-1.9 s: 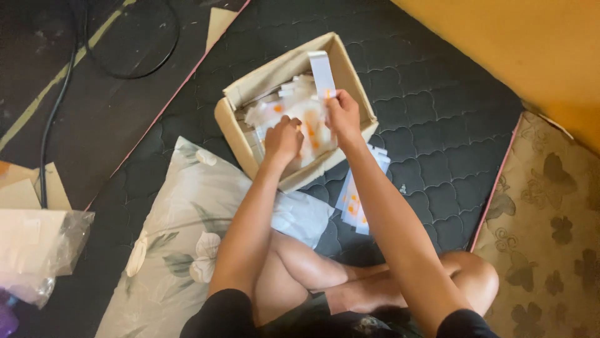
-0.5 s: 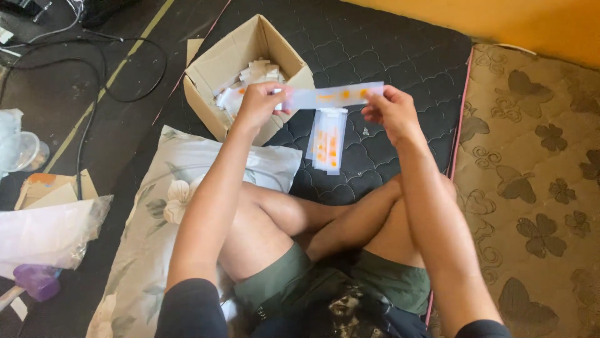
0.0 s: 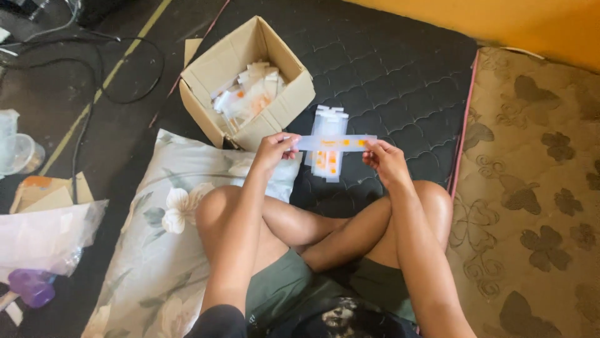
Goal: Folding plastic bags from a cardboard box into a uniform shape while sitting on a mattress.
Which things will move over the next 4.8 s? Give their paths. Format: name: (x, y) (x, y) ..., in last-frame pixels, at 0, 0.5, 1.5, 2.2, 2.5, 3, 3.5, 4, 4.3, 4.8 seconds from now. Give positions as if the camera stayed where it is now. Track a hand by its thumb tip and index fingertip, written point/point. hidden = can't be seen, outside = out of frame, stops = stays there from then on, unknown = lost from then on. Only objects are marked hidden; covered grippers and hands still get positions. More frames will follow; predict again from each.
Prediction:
narrow translucent plastic bag with orange print: (335, 143) (334, 140) (352, 142) (334, 156) (327, 151) (317, 148) (317, 151) (313, 134) (342, 133) (352, 147)
left hand: (296, 140)/(298, 137) (299, 138)/(300, 135) (316, 154)/(318, 152) (326, 134)/(328, 132) (319, 130)/(321, 126) (314, 124)/(316, 122) (313, 127)/(315, 123) (299, 121)/(300, 117) (314, 138)/(312, 136) (329, 146)/(332, 156)
right hand: (368, 142)/(367, 143) (367, 139)/(366, 138) (359, 136)/(362, 135) (326, 159)/(329, 158) (318, 169)/(318, 168) (310, 172)/(303, 176) (311, 176)/(304, 179) (324, 164)/(319, 166) (362, 139)/(359, 142) (339, 148)/(339, 152)

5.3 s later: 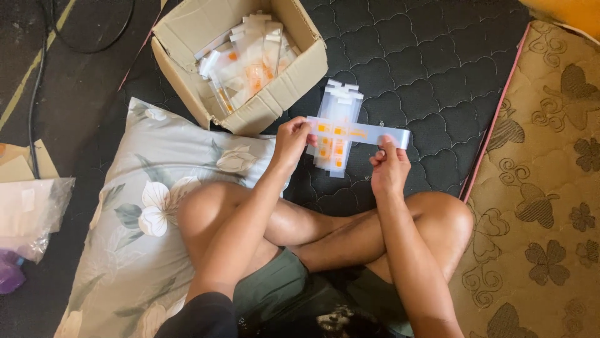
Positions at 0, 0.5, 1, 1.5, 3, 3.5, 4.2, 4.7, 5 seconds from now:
narrow translucent plastic bag with orange print: (358, 132) (360, 132) (359, 132) (367, 142) (324, 151) (323, 152) (331, 143) (353, 150) (345, 156)
left hand: (311, 126)/(319, 127) (312, 125)/(317, 124) (311, 125)/(316, 125) (316, 148)/(316, 151) (320, 122)/(321, 118) (318, 124)/(320, 121) (320, 125)/(319, 124) (337, 154)/(337, 147) (337, 144)/(342, 137)
right hand: (385, 139)/(386, 139) (387, 138)/(387, 140) (386, 138)/(387, 141) (395, 137)/(396, 134) (317, 195)/(316, 189) (315, 198)/(314, 191) (329, 174)/(333, 170) (369, 145)/(362, 144) (366, 143)/(349, 141)

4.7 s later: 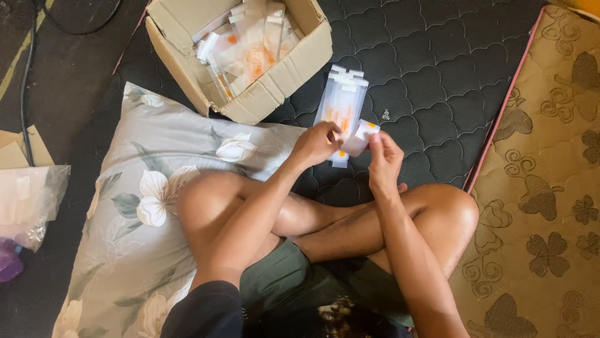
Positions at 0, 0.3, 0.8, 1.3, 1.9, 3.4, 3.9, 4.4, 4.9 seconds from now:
narrow translucent plastic bag with orange print: (357, 140) (349, 145) (331, 142) (324, 148) (324, 149) (373, 143) (366, 126) (361, 123) (362, 121)
left hand: (340, 143)/(340, 136) (341, 133)/(347, 126) (326, 114)/(329, 111) (325, 116)/(327, 114) (326, 118)/(328, 116) (345, 141)/(347, 139) (315, 118)/(320, 113) (309, 109)/(311, 106) (310, 108)/(312, 105)
right hand: (374, 134)/(367, 134) (371, 133)/(354, 130) (333, 159)/(326, 163) (323, 186)/(315, 189) (321, 189)/(315, 192) (361, 137)/(361, 135) (389, 128)/(387, 130) (392, 127)/(392, 131) (394, 126)/(393, 128)

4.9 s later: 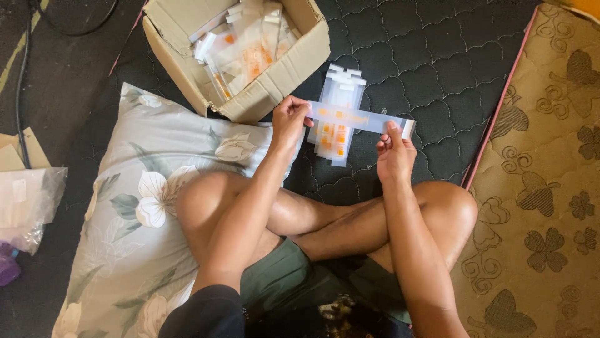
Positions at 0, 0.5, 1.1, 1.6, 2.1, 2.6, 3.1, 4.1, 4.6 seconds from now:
narrow translucent plastic bag with orange print: (360, 119) (375, 121) (352, 149) (332, 152) (327, 145) (327, 147) (324, 141) (369, 130) (345, 119)
left hand: (308, 107)/(310, 104) (321, 128)/(322, 125) (346, 133)/(346, 126) (328, 116)/(330, 115) (325, 113)/(326, 112) (325, 115)/(327, 113) (318, 109)/(320, 107) (340, 133)/(334, 126) (310, 117)/(307, 115)
right hand: (392, 124)/(391, 126) (394, 129)/(398, 133) (360, 136)/(361, 132) (325, 166)/(327, 158) (313, 194)/(312, 188) (312, 196)/(312, 189) (313, 191)/(312, 185) (369, 131)/(363, 136) (390, 128)/(382, 128)

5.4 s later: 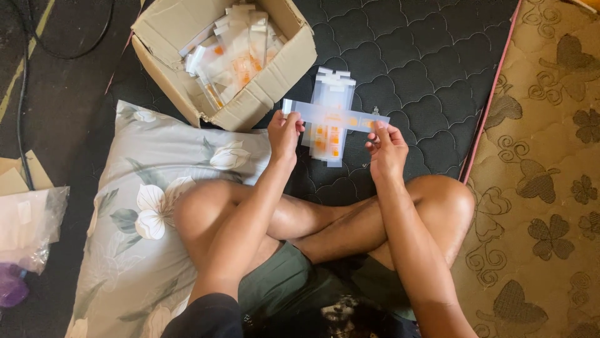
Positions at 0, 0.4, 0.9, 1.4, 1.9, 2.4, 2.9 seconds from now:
narrow translucent plastic bag with orange print: (336, 116) (337, 116) (339, 116) (360, 154) (335, 160) (315, 155) (316, 155)
left hand: (298, 115)/(297, 117) (299, 114)/(297, 115) (300, 114)/(299, 115) (335, 167)/(341, 158) (324, 124)/(326, 122) (311, 110)/(311, 107) (311, 109)/(310, 107)
right hand: (380, 124)/(380, 126) (381, 123)/(382, 125) (381, 123)/(384, 124) (381, 122)/(383, 122) (335, 146)/(339, 139) (314, 185)/(315, 182) (314, 192)/(316, 187)

